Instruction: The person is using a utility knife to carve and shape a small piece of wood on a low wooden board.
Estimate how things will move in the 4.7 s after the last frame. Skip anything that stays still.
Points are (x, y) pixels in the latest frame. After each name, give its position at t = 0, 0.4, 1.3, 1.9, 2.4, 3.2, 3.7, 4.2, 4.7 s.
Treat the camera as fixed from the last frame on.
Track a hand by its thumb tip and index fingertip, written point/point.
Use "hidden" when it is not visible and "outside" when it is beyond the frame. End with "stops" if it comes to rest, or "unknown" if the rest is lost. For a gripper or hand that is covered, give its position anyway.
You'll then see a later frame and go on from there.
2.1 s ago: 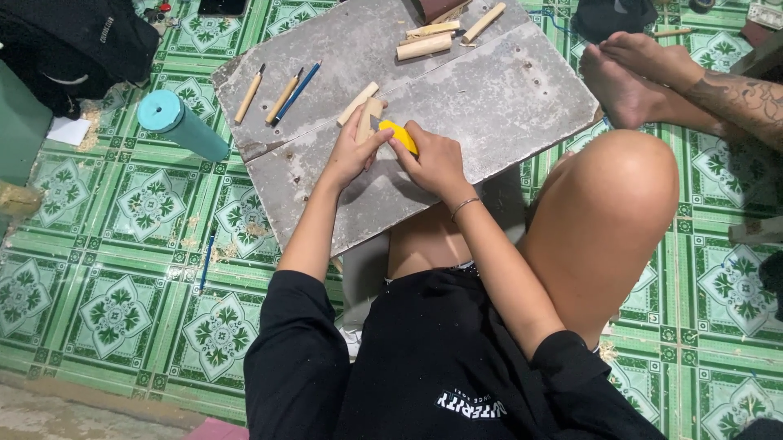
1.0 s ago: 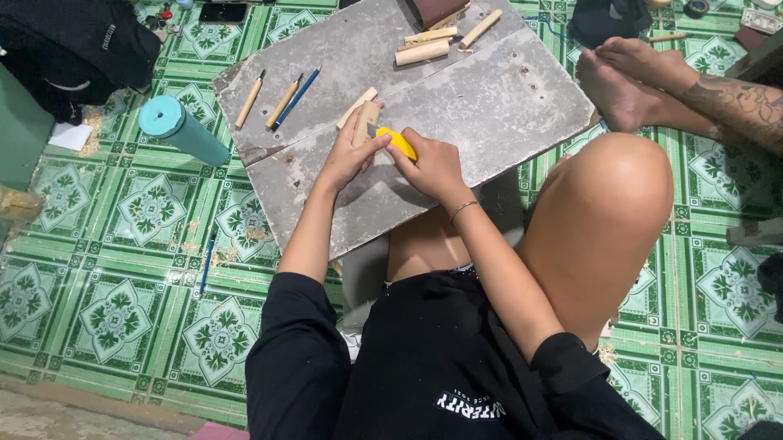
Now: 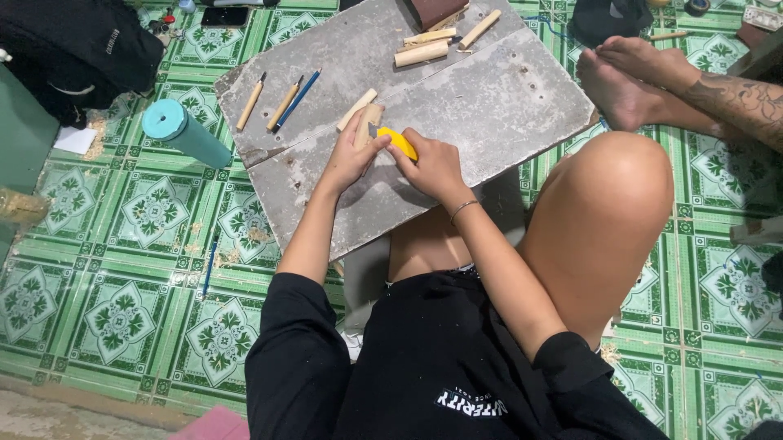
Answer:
yellow utility knife: (396, 142) (401, 139) (397, 142) (399, 143) (399, 142) (404, 135) (397, 142) (400, 137) (409, 130)
left hand: (389, 141)/(378, 108) (389, 132)/(382, 107) (388, 138)/(380, 105) (387, 138)/(380, 105) (393, 136)/(385, 103) (392, 130)/(382, 105) (388, 136)/(379, 99) (347, 111)/(368, 103) (363, 113)/(380, 104)
right hand: (395, 148)/(406, 148) (397, 146)/(406, 144) (394, 148)/(404, 147) (394, 147)/(405, 149) (396, 146)/(406, 146) (398, 140)/(408, 143) (392, 146)/(404, 148) (395, 139)/(406, 141) (402, 130)/(413, 134)

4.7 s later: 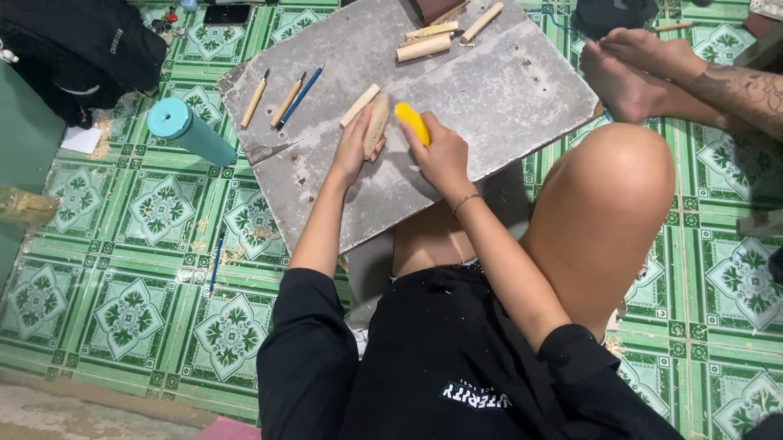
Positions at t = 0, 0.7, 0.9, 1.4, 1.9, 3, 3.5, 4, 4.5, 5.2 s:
yellow utility knife: (414, 123) (419, 116) (416, 120) (403, 138) stops
left hand: (366, 107)/(384, 97) (367, 106)/(388, 94) (360, 102)/(381, 88) (391, 134)/(383, 99) (393, 131)/(374, 82) (391, 131)/(374, 88) (395, 126)/(377, 85) (392, 127)/(378, 94) (365, 108)/(371, 92) (363, 107)/(376, 88)
right hand: (406, 124)/(418, 128) (414, 115)/(422, 122) (409, 122)/(418, 126) (394, 143)/(412, 144) stops

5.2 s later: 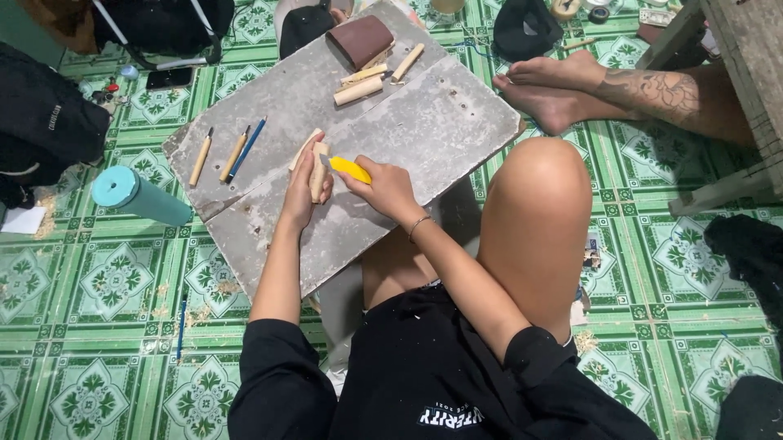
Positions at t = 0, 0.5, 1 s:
left hand: (310, 150)/(320, 132) (338, 174)/(315, 126) (341, 179)/(316, 128)

